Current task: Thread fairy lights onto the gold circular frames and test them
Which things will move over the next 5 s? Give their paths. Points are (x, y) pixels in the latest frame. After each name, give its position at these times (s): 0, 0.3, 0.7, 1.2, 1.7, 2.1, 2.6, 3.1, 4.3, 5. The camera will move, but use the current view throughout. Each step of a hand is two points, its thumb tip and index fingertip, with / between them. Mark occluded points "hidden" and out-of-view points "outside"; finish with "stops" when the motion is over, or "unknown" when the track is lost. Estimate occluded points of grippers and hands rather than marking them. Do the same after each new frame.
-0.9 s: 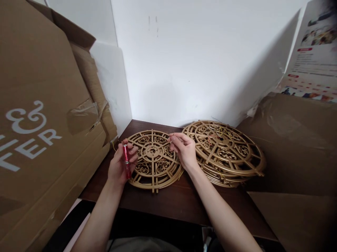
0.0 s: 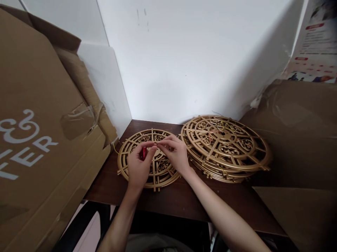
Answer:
red battery pair: (144, 153) (143, 152) (142, 159) (139, 159) (144, 162) (146, 170) (148, 172) (147, 173) (148, 173) (146, 174)
left hand: (155, 147)/(155, 146) (157, 147)/(155, 146) (154, 148)/(149, 144) (151, 150)/(144, 144) (145, 152)/(136, 144) (154, 153)/(151, 149) (154, 154)/(150, 147) (154, 154)/(150, 149) stops
right hand: (159, 145)/(156, 144) (157, 146)/(154, 146) (154, 148)/(153, 148) (154, 148)/(154, 149) (157, 144)/(157, 145) (156, 146)/(155, 146) (154, 150)/(153, 149) (153, 151)/(152, 152) (154, 150)/(154, 151) (155, 148)/(154, 149)

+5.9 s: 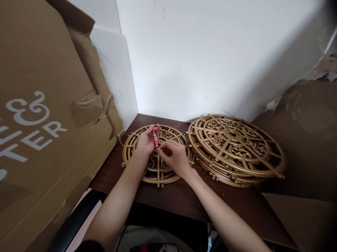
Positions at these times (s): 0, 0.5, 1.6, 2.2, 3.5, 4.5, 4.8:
red battery pair: (155, 139) (155, 140) (149, 141) (154, 140) (144, 156) (132, 159) (116, 158)
left hand: (153, 127)/(153, 126) (153, 127)/(151, 127) (147, 124)/(143, 123) (152, 121)/(146, 123) (144, 138)/(137, 141) (129, 141)/(122, 137) (118, 140)/(111, 134)
right hand: (159, 149)/(159, 153) (158, 151)/(158, 154) (153, 155)/(157, 160) (157, 155)/(159, 156) (147, 169)/(155, 173) (156, 161)/(155, 164) (182, 134)/(185, 122)

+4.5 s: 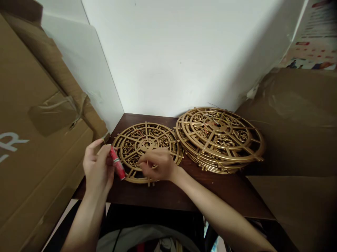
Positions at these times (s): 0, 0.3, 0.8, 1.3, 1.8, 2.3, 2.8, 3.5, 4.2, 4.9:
red battery pair: (117, 163) (97, 165) hidden hidden hidden hidden hidden hidden (137, 147) (139, 143)
left hand: (112, 145)/(103, 141) (97, 145)/(89, 140) (133, 156)/(137, 153) (145, 142)/(144, 142) (148, 143)/(149, 143) (148, 142)/(151, 142) (147, 142)/(148, 142) (148, 145)/(150, 146) (135, 141)/(138, 136) (145, 143)/(143, 138)
right hand: (141, 162)/(142, 165) (167, 131)/(168, 118) (151, 147)/(144, 149) (152, 146)/(147, 144) (149, 142)/(146, 141) (150, 138)/(152, 137) (152, 137)/(152, 137) (148, 141)/(149, 139) (146, 143)/(146, 142) (145, 142)/(146, 143)

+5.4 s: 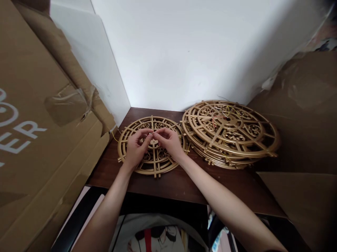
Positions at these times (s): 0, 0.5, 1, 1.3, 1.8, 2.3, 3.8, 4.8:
red battery pair: (143, 141) hidden hidden hidden (142, 155) (143, 133) (143, 140) (147, 134)
left hand: (153, 136)/(153, 132) (153, 136)/(154, 134) (153, 137)/(153, 133) (153, 137)/(153, 134) (147, 133)/(146, 132) (145, 118)/(144, 122) (138, 124)/(136, 129) (139, 121)/(137, 125)
right hand: (153, 134)/(155, 136) (153, 136)/(155, 136) (153, 135)/(154, 137) (152, 135)/(155, 137) (159, 129)/(157, 130) (146, 144)/(148, 145) (145, 147)/(149, 149) (155, 141)/(156, 142)

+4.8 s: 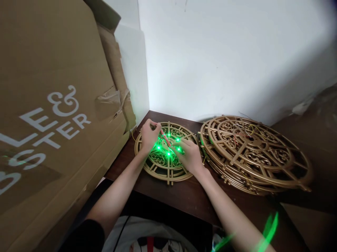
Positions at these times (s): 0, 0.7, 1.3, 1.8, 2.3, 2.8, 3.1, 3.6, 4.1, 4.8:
red battery pair: (166, 138) (164, 137) (157, 137) (160, 141) hidden hidden hidden hidden (126, 168) (126, 181)
left hand: (160, 124)/(157, 128) (158, 124)/(155, 128) (158, 122)/(154, 122) (165, 124)/(164, 124) (163, 124)/(164, 125) (164, 127)/(167, 128) (163, 127)/(166, 127) (143, 154)/(137, 150) (142, 154)/(135, 147) (144, 160)/(141, 160)
right hand: (173, 147)/(173, 148) (174, 144)/(173, 144) (170, 148)/(170, 149) (168, 148)/(170, 149) (169, 147)/(169, 149) (185, 168)/(181, 148) (268, 194)/(263, 183) (172, 161)/(172, 148) (165, 193)/(162, 165) (177, 172)/(164, 162)

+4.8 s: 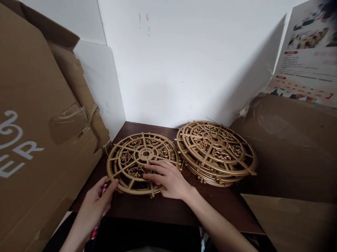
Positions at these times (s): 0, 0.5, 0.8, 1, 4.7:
red battery pair: (100, 210) (101, 204) (101, 204) (101, 203) (104, 191)
left hand: (120, 180)/(118, 180) (120, 182)/(116, 190) (120, 182)/(115, 191) (120, 182)/(116, 191) (120, 183)/(117, 185)
right hand: (158, 184)/(143, 177) (152, 190)/(144, 177) (151, 191)/(144, 177) (152, 191)/(144, 177) (131, 212)/(129, 186)

